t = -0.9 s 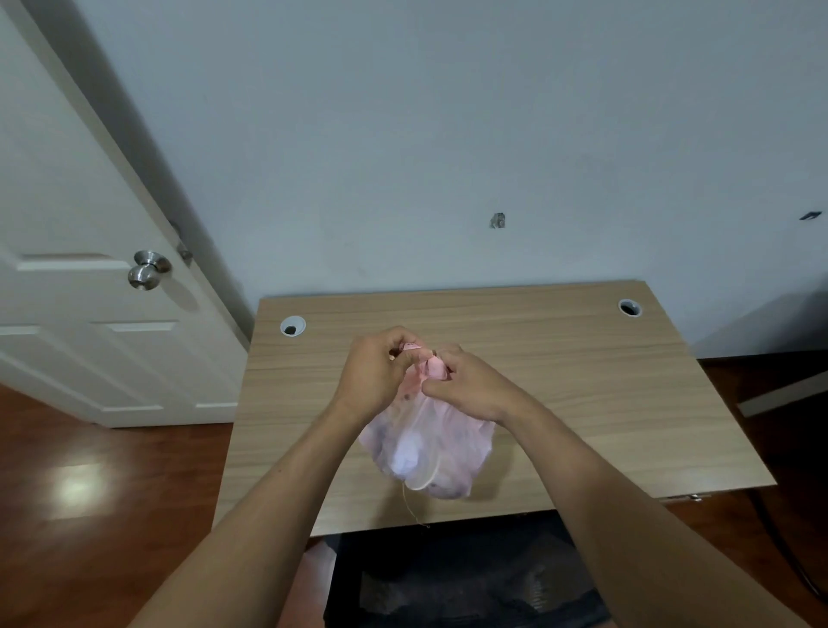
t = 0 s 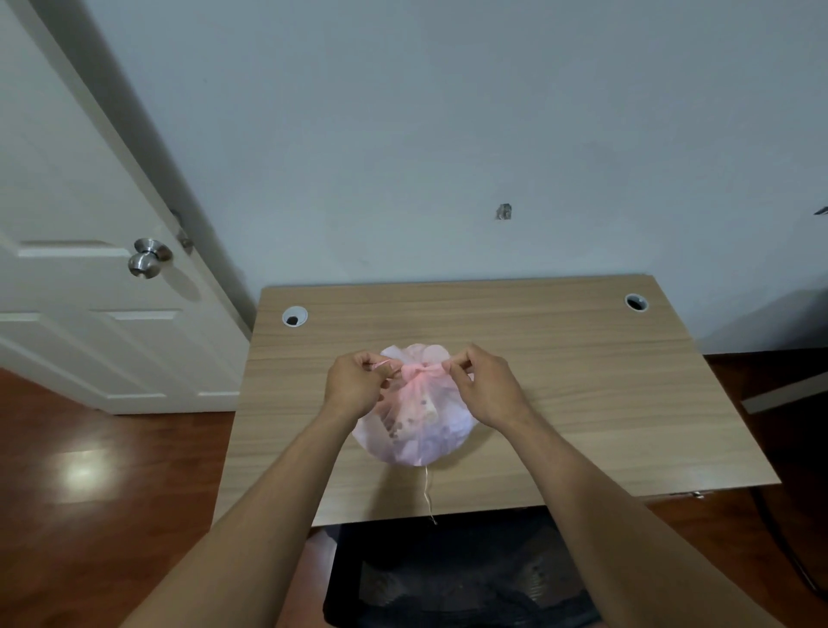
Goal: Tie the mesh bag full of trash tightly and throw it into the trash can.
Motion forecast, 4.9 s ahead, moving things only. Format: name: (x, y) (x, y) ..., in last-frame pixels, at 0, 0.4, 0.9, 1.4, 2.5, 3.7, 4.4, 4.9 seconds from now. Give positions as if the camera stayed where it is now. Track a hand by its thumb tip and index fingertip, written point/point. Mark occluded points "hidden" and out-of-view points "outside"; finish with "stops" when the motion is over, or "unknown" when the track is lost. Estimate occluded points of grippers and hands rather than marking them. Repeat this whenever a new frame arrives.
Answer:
pink translucent trash bag: (415, 409) (409, 414) (444, 418) (446, 413) outside hidden hidden outside
left hand: (392, 365)/(392, 370) (386, 378)/(386, 384) (422, 398)/(413, 420) (425, 389)/(433, 399) outside unknown
right hand: (448, 364)/(453, 374) (446, 368)/(451, 381) (456, 358)/(457, 367) (446, 374)/(436, 369) (229, 587)/(215, 587) unknown

